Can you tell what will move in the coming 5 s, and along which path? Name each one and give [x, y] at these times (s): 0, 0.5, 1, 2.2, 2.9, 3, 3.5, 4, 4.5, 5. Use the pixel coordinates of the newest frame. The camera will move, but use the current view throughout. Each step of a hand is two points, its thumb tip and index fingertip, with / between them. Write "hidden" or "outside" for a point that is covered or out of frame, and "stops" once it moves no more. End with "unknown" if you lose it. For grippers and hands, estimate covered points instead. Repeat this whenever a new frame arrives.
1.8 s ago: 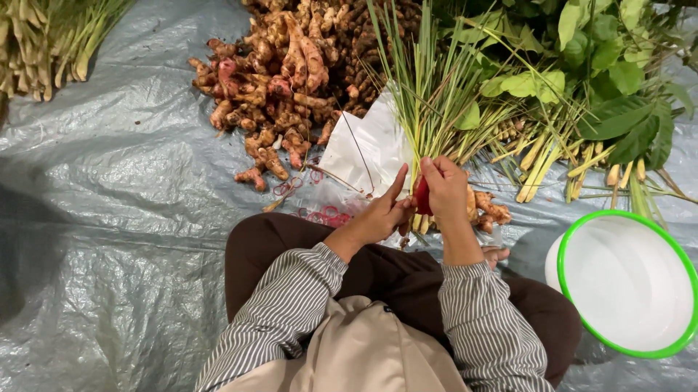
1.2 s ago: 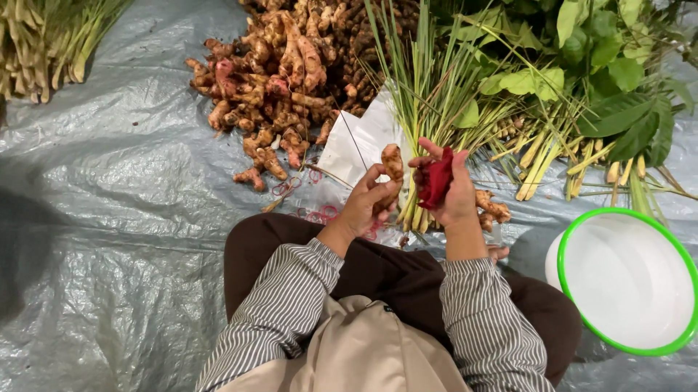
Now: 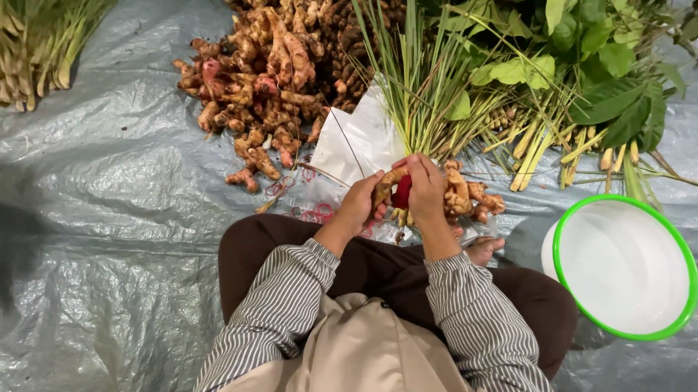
knobby galangal root: [386, 185] [370, 175] [389, 179] [369, 170] [374, 173] [375, 174] [353, 166] [354, 173] [355, 165] [371, 178]
red cloth: [402, 191] [402, 181] [398, 174] [387, 191] [385, 195] [389, 192] [368, 190] [387, 189] [382, 191] [391, 181]
left hand: [381, 177]/[387, 195] [352, 154]/[385, 172] [384, 174]/[394, 162] [359, 168]/[365, 153] [367, 164]/[367, 153] [364, 164]/[366, 151] [341, 160]/[351, 154] [339, 158]/[349, 148] [336, 147]/[345, 128] [357, 158]/[379, 161]
right hand: [411, 157]/[393, 165] [417, 158]/[403, 131] [386, 175]/[391, 155] [399, 160]/[371, 166] [390, 162]/[387, 175] [398, 160]/[387, 168] [357, 184]/[365, 178] [396, 166]/[383, 170] [370, 175]/[372, 177] [388, 170]/[394, 134]

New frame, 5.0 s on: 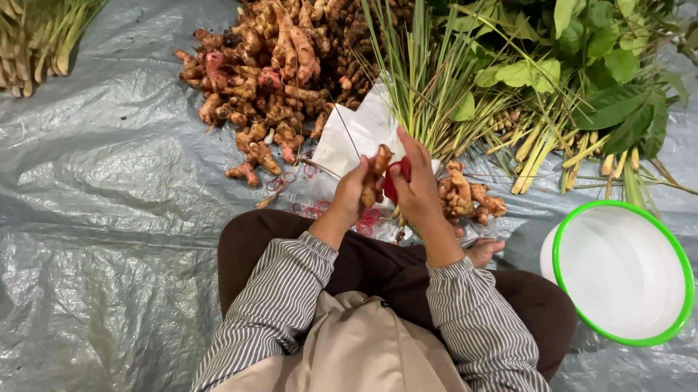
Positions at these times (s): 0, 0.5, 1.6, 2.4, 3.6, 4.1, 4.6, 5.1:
knobby galangal root: [374, 176] [389, 212] [386, 195] [390, 194] [366, 183] [354, 183] [358, 179] [469, 151]
red cloth: [396, 180] [413, 176] [399, 184] [403, 179] [392, 192] [385, 192] [381, 207] [484, 190]
left hand: [361, 156]/[383, 159] [401, 178]/[409, 197] [397, 211]/[400, 207] [390, 209]/[396, 183] [350, 163]/[365, 171] [331, 153]/[347, 182] [339, 150]/[371, 153] [366, 159]/[364, 146]
right hand: [394, 169]/[401, 133] [407, 163]/[412, 162] [393, 172]/[398, 143] [395, 161]/[401, 168] [401, 164]/[381, 169] [377, 180]/[383, 163] [356, 204]/[367, 171] [452, 180]/[476, 183]

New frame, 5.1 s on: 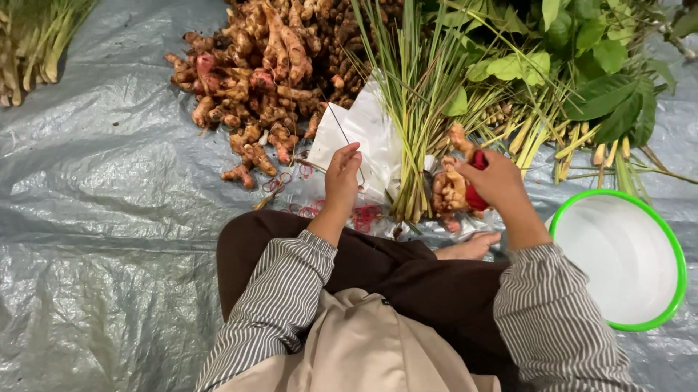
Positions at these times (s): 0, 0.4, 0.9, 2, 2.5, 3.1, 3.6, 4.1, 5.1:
knobby galangal root: [461, 145] [465, 172] [468, 175] hidden hidden [474, 173] stops
red cloth: [477, 183] [473, 197] [473, 201] [487, 182] [482, 189] [435, 230] [437, 224] stops
small bunch of lemongrass stalks: hidden hidden hidden [406, 121] [400, 114] [388, 100] [381, 89] [379, 97] [386, 95]
left hand: [360, 157]/[357, 144] [349, 159]/[344, 144] [369, 170]/[367, 159] [415, 178]/[398, 174] [402, 169]/[408, 163] [405, 155]/[406, 131] [414, 158]/[411, 140] [384, 140]/[393, 128] [387, 141]/[381, 125]
right hand: [445, 174]/[469, 177] [459, 192]/[483, 182] [464, 188]/[488, 185] [469, 167]/[482, 159] [456, 181]/[463, 166] [433, 227]/[438, 216] [400, 182]/[399, 186] [419, 174]/[393, 176] [406, 178]/[397, 193]

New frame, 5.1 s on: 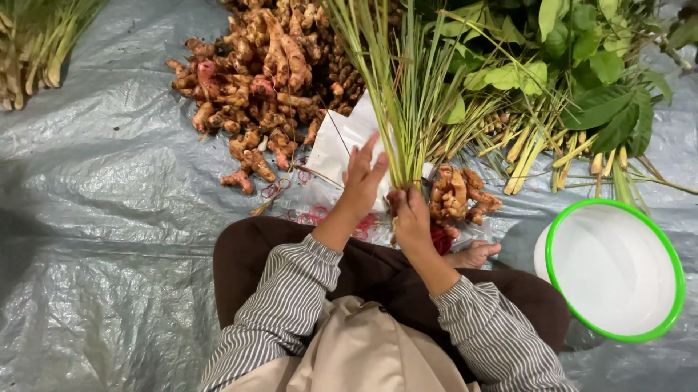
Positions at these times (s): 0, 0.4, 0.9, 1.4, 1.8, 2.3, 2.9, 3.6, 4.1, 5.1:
small bunch of lemongrass stalks: [384, 103] [393, 111] [370, 112] [303, 100] [301, 100] [297, 100] [293, 100] [309, 108] [326, 108] [337, 108]
left hand: [383, 150]/[379, 133] [384, 158]/[372, 144] [384, 162]/[396, 148] [345, 138]/[353, 138] [347, 139]/[354, 139] [347, 140]/[353, 140] [344, 138]/[350, 137] [362, 150]/[369, 149] [391, 168]/[394, 162] [375, 162]/[379, 159]
right hand: [404, 186]/[395, 201] [407, 185]/[398, 197] [398, 189]/[391, 206] [370, 215]/[372, 202] [374, 213]/[376, 209] [368, 228]/[372, 219] [370, 223]/[373, 220] [409, 172]/[403, 166] stops

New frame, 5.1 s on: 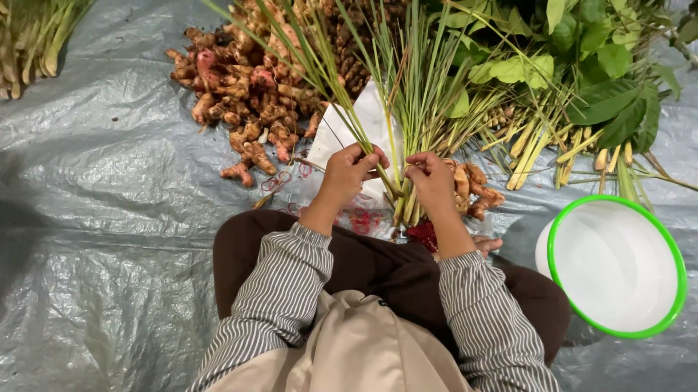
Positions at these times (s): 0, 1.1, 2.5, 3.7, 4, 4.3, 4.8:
small bunch of lemongrass stalks: [339, 100] [324, 104] [311, 159] [313, 141] [302, 132] [303, 123] [290, 125]
left hand: [377, 155]/[381, 152] [380, 153]/[384, 151] [389, 160]/[387, 154] [355, 144]/[358, 140] [356, 141]/[359, 139] [366, 141]/[369, 142] [392, 158]/[393, 161]
right hand: [409, 168]/[407, 160] [426, 160]/[429, 126] [394, 162]/[432, 148] [412, 158]/[413, 174] [424, 159]/[416, 166] [431, 160]/[425, 163] [407, 164]/[406, 158]

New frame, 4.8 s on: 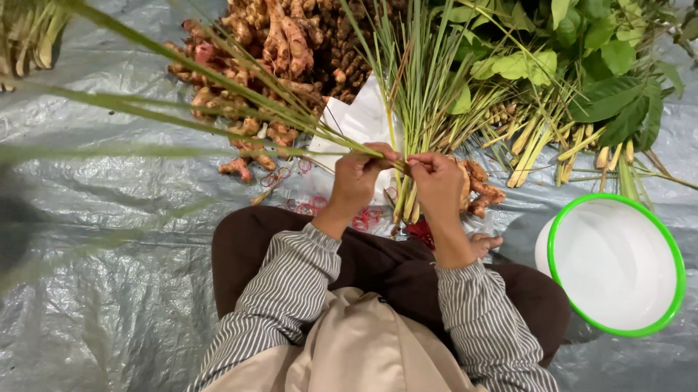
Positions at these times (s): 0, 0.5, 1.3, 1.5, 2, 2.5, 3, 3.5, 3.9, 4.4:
small bunch of lemongrass stalks: [289, 122] [276, 176] [311, 152] [307, 139] [291, 139] [342, 102] [355, 100] [464, 109] [481, 105] [483, 103]
left hand: [392, 157]/[393, 160] [387, 157]/[387, 156] [360, 148]/[362, 145] [370, 147]/[370, 147] [405, 174]/[409, 174] [393, 161]/[392, 152] [400, 169]/[400, 164] [420, 190]/[413, 188] [419, 185]/[418, 201] [421, 184]/[424, 208]
right hand: [407, 163]/[407, 157] [403, 175]/[401, 160] [421, 182]/[426, 151] [450, 170]/[449, 139] [424, 179]/[431, 140] [399, 184]/[401, 179] [396, 177]/[395, 184] [423, 159]/[418, 165] [433, 155]/[433, 159] [450, 154]/[434, 154]

